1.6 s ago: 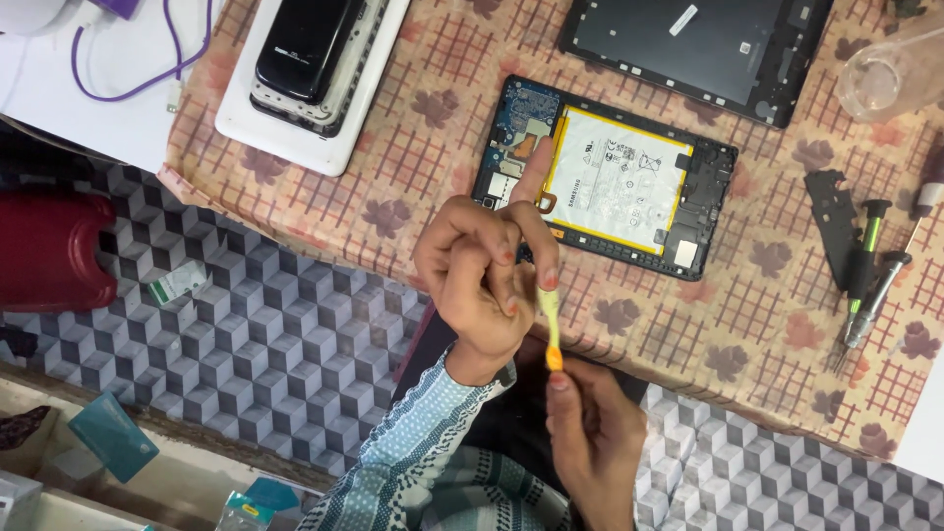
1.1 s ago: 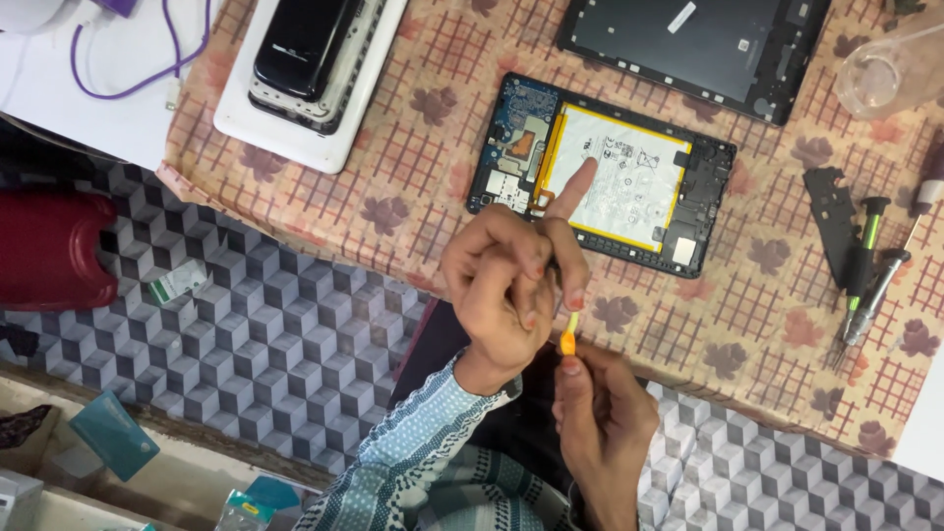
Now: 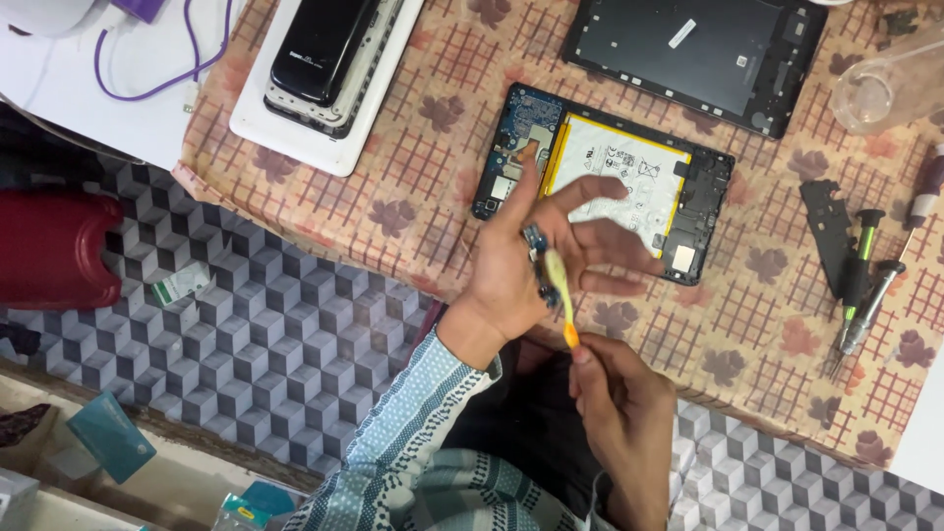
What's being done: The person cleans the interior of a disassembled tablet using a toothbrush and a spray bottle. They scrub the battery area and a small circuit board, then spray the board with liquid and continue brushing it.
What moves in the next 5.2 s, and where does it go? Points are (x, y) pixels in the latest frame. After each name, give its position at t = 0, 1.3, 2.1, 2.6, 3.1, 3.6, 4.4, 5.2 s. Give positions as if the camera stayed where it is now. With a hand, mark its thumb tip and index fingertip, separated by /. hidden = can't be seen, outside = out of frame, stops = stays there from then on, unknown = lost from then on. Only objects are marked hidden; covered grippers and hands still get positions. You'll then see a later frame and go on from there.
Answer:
yellow and orange toothbrush: (569, 324) (550, 324) (548, 335) (552, 339) (570, 342) (630, 311) (613, 260) (602, 267)
small blue circuit board: (541, 267) (547, 302) hidden hidden (555, 324) (592, 259) (598, 226) (572, 210)
left hand: (518, 158)/(626, 201) (507, 200)/(638, 266) (510, 208)/(603, 314) (466, 215)/(593, 310) (486, 216)/(620, 331) (540, 130)/(662, 293) (559, 75)/(692, 213) (525, 103)/(620, 179)
right hand: (581, 350)/(572, 341) (560, 351)/(551, 338) (569, 367)/(568, 359) (574, 366)/(573, 367) (592, 374)/(589, 378) (640, 344)/(633, 341) (629, 290)/(609, 313) (614, 297)/(604, 328)

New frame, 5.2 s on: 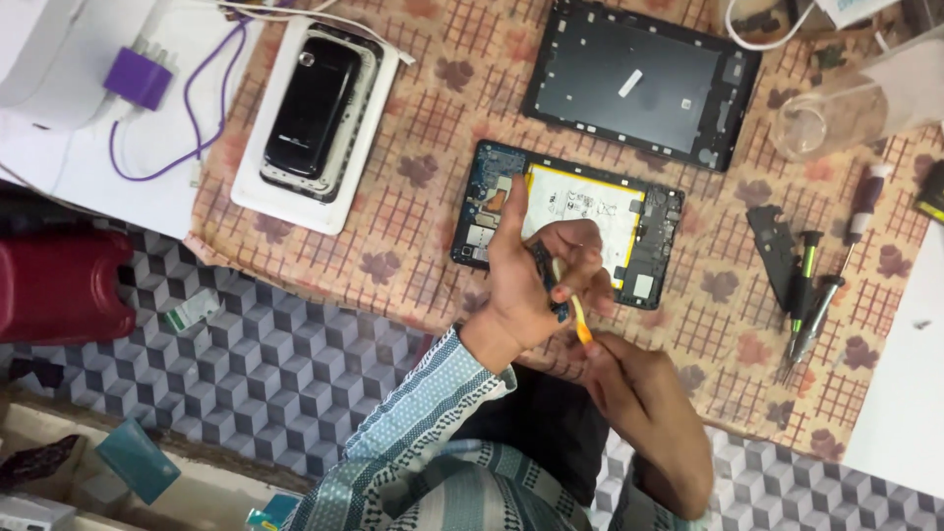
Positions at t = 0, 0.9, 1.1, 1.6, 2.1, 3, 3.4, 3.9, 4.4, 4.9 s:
yellow and orange toothbrush: (581, 324) (572, 336) (575, 344) (575, 347) (573, 345) (563, 358) (567, 352) (578, 365) (571, 375) (566, 375)
small blue circuit board: (550, 283) (549, 303) (546, 303) (540, 305) (540, 302) (536, 301) (548, 306) (554, 304) (541, 310) (538, 300)
left hand: (502, 183)/(590, 258) (504, 197)/(613, 294) (492, 196)/(618, 283) (496, 198)/(623, 292) (502, 194)/(616, 289) (482, 195)/(593, 277) (498, 203)/(610, 290) (504, 198)/(617, 297) (469, 201)/(569, 295) (466, 191)/(527, 288)
right hand: (592, 354)/(586, 380) (586, 365)/(576, 391) (590, 367)/(580, 397) (592, 366)/(581, 394) (589, 369)/(580, 401) (576, 383)/(567, 413) (579, 377)/(570, 399) (590, 380)/(581, 406) (586, 401)/(581, 428) (586, 394)/(572, 403)

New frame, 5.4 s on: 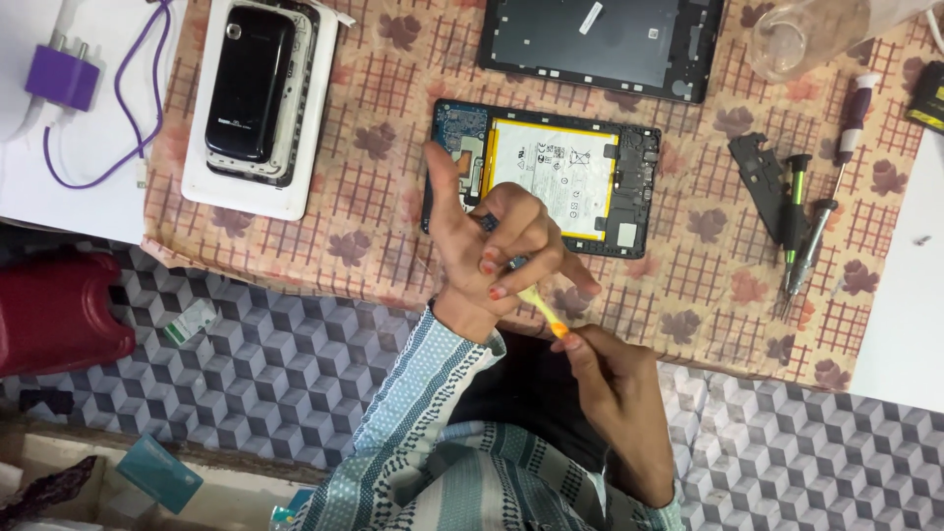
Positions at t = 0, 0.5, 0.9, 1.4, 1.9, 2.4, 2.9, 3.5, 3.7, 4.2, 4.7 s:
yellow and orange toothbrush: (555, 323) (555, 330) (572, 311) (561, 291) (648, 284) (598, 245) (642, 230) (562, 266) (576, 255) (586, 250) (583, 266)
small blue circuit board: (503, 246) (479, 234) (486, 233) (533, 263) (505, 240) (540, 242) (541, 270) (521, 221) (532, 197) (528, 206) (527, 221)
left hand: (417, 146)/(478, 247) (384, 161)/(465, 248) (415, 166)/(480, 248) (496, 157)/(583, 219) (441, 165)/(511, 154) (459, 162)/(577, 166) (492, 169)/(627, 196) (386, 156)/(562, 108) (404, 136)/(580, 104) (418, 145)/(585, 131) (426, 159)/(583, 156)
right hand: (578, 335)/(563, 349) (576, 338)/(563, 356) (583, 332)/(572, 345) (578, 313)/(571, 319) (609, 316)/(616, 318) (565, 271)/(570, 256) (588, 260)/(612, 233) (585, 290)/(581, 267) (604, 277)/(597, 254) (610, 277)/(597, 257) (607, 290)/(592, 263)

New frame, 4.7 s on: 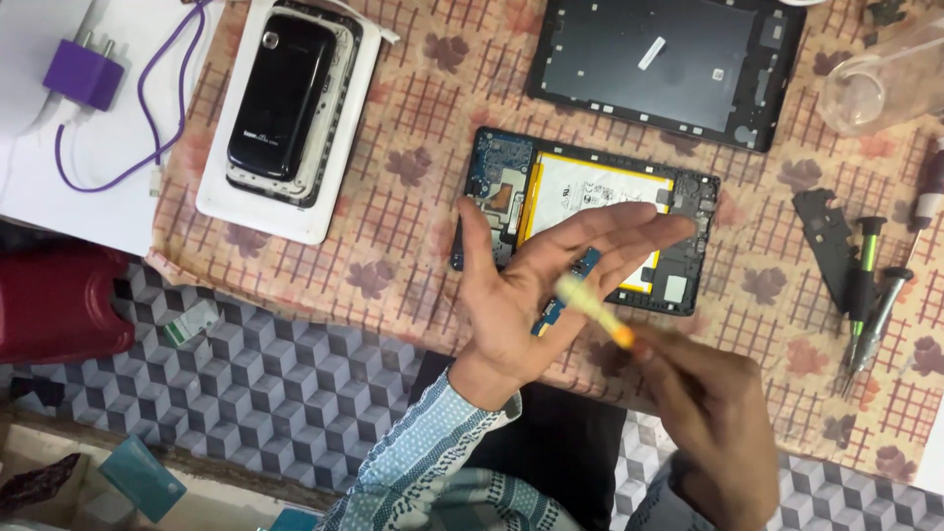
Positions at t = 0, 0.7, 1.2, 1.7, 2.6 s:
yellow and orange toothbrush: (617, 332) (612, 350) (636, 348) (609, 358) (639, 306)
left hand: (459, 210)/(636, 232) (464, 249)/(646, 251) (463, 241)/(635, 228) (483, 197)/(619, 267) (577, 237)/(667, 228)
right hand: (641, 362)/(627, 330) (642, 372)/(624, 346) (660, 365)/(649, 341) (644, 369)/(629, 343) (662, 344)/(651, 311)

